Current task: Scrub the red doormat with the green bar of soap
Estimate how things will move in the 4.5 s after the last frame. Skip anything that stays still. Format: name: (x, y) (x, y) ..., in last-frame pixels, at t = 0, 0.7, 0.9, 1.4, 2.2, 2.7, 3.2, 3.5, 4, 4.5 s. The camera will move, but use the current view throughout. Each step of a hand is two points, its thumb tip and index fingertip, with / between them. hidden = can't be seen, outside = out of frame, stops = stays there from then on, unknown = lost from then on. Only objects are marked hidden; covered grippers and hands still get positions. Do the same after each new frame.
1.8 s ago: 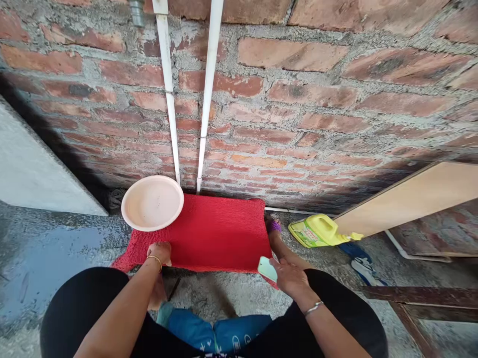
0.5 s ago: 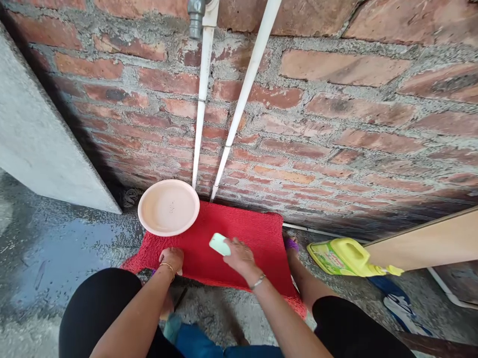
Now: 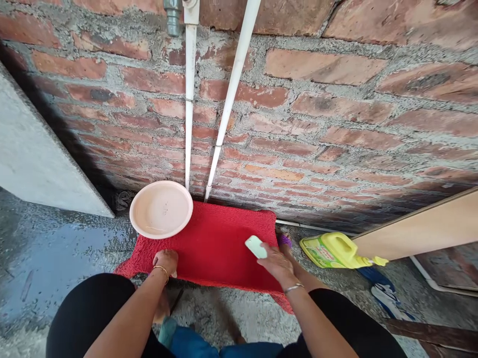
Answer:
pale green soap bar: (256, 247) (203, 257) (268, 262) (219, 269) (226, 285) (235, 262) (196, 223) (196, 221) (195, 222) (234, 219)
left hand: (170, 277)/(174, 265) (170, 277)/(172, 263) (170, 277)/(174, 264) (170, 277)/(174, 264) (170, 277)/(173, 264) (173, 275)/(174, 262) (184, 260)/(176, 234) stops
right hand: (261, 260)/(258, 246) (212, 265)/(213, 255) (275, 277)/(269, 262) (230, 286)/(224, 270) (242, 303)/(228, 279) (244, 277)/(236, 261) (202, 234)/(197, 224) (202, 230)/(198, 221) (202, 230)/(195, 223) (239, 227)/(234, 221)

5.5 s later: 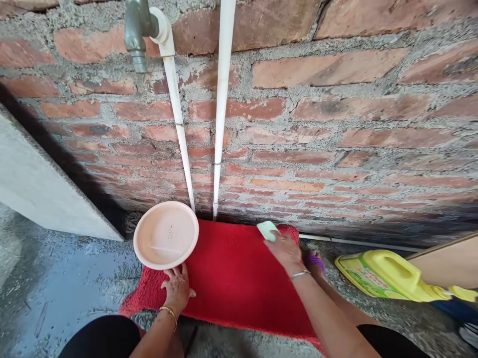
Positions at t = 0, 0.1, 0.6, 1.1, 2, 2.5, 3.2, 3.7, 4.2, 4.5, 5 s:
pale green soap bar: (268, 231) (249, 228) (241, 227) (265, 234) (316, 257) (204, 251) (284, 256) (203, 249) (203, 249) (216, 245) (223, 245)
right hand: (268, 239)/(271, 232) (249, 237)/(251, 229) (245, 238)/(243, 229) (253, 245)/(254, 236) (317, 267)/(316, 257) (214, 262)/(207, 250) (287, 270)/(284, 257) (210, 262)/(206, 250) (212, 262)/(205, 249) (222, 256)/(216, 245) (226, 259)/(222, 247)

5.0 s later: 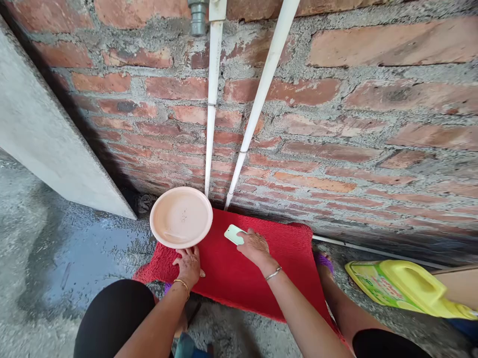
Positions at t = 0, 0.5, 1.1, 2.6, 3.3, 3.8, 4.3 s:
pale green soap bar: (235, 235) (253, 257) (237, 245) (238, 270) (267, 284) (187, 286) (253, 301)
left hand: (200, 275)/(194, 245) (200, 275)/(194, 245) (198, 272)/(193, 245) (176, 263)/(179, 262) (165, 243)/(166, 238) (168, 233)/(165, 235) unknown
right hand: (239, 248)/(234, 236) (265, 272)/(254, 257) (247, 259)/(239, 245) (249, 289)/(242, 271) (274, 301)/(266, 282) (197, 302)/(191, 286) (264, 324)/(254, 301)

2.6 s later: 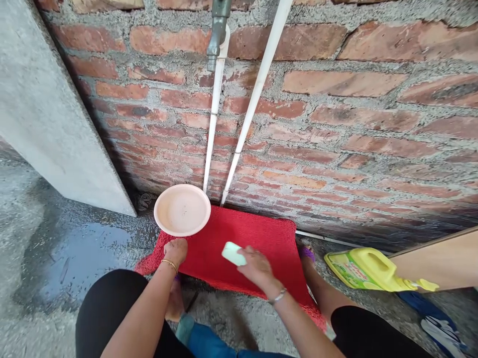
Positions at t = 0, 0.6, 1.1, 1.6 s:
pale green soap bar: (234, 254) (258, 265) (189, 269) (246, 279)
left hand: (180, 249)/(181, 249) (172, 227)/(172, 225) (175, 219)/(171, 222) unknown
right hand: (243, 268)/(237, 255) (264, 278)/(257, 264) (199, 281)/(192, 269) (255, 295)/(247, 279)

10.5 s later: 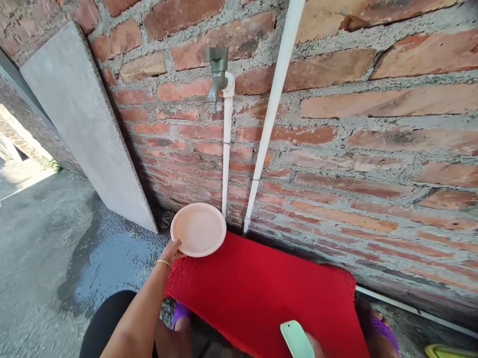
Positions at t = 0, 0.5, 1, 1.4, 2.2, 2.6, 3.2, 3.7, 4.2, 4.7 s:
pale green soap bar: (297, 340) (297, 344) (336, 357) outside (254, 281) (232, 260) (231, 261) (269, 289) stops
pale pink plastic basin: (199, 229) (197, 228) (196, 229) (196, 229) (198, 229) (197, 228) (197, 229) (197, 231) (198, 242) (199, 250)
left hand: (184, 235)/(181, 232) (181, 234)/(176, 233) (180, 237)/(176, 234) (180, 237)/(177, 235) (203, 259)/(199, 256) (207, 269)/(209, 263) (199, 257)/(202, 253) (199, 256)/(202, 254) (202, 271)/(206, 269) (206, 285)/(208, 278)
right hand: (331, 314)/(329, 287) outside/(294, 331) unknown

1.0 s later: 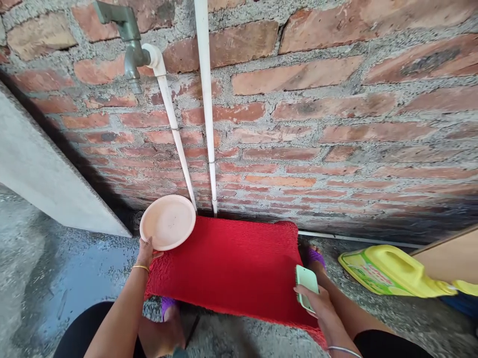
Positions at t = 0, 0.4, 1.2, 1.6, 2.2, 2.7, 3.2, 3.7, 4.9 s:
pale green soap bar: (287, 288) (307, 286) (225, 253) (205, 241) (205, 242) (239, 255) (240, 255) (240, 254) (278, 260)
pale pink plastic basin: (168, 222) (168, 222) (168, 222) (167, 221) (168, 222) (168, 224) (171, 234) (173, 242) hidden
left hand: (152, 235)/(148, 233) (152, 235)/(149, 234) (177, 248)/(173, 247) (182, 256)/(183, 250) (174, 247)/(176, 243) (174, 247)/(177, 244) (179, 260)/(183, 256) (183, 271)/(186, 264) unknown

